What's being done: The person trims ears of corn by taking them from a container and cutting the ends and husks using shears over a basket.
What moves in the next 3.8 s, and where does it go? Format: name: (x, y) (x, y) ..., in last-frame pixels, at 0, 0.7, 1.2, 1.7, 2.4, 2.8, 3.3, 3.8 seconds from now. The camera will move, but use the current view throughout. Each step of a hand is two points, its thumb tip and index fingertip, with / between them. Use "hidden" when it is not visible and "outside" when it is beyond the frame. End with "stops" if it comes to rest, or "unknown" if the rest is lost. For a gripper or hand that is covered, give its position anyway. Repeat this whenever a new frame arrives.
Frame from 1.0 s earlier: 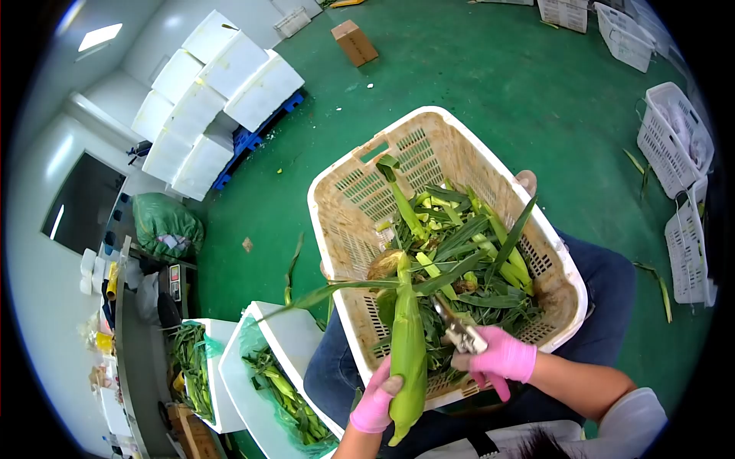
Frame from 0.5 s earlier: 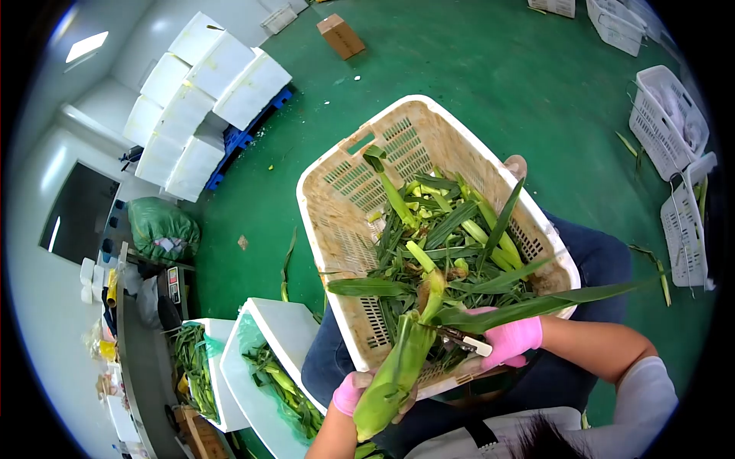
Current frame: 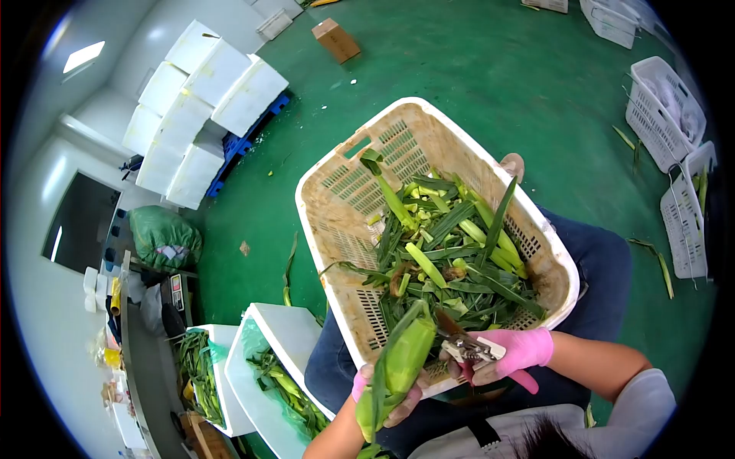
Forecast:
green ear of corn: (400, 365) (341, 311) (371, 338) (379, 354) (355, 385) outside hidden hidden
red-handled pruning shears: (477, 350) (466, 367) (435, 359) (452, 402) (387, 298) (410, 367) (421, 401) hidden
left hand: (362, 364)/(423, 366) (312, 330)/(317, 298) (319, 356)/(351, 328) (346, 330)/(374, 324) (336, 384)/(358, 360) outside (280, 430)/(280, 429) (293, 376)/(289, 383)
right hand: (475, 381)/(455, 365) (453, 395)/(441, 369) (424, 361)/(417, 316) (449, 431)/(436, 413) (393, 287)/(373, 290) (412, 349)/(394, 365) (395, 422)/(406, 398) (391, 375)/(410, 356)

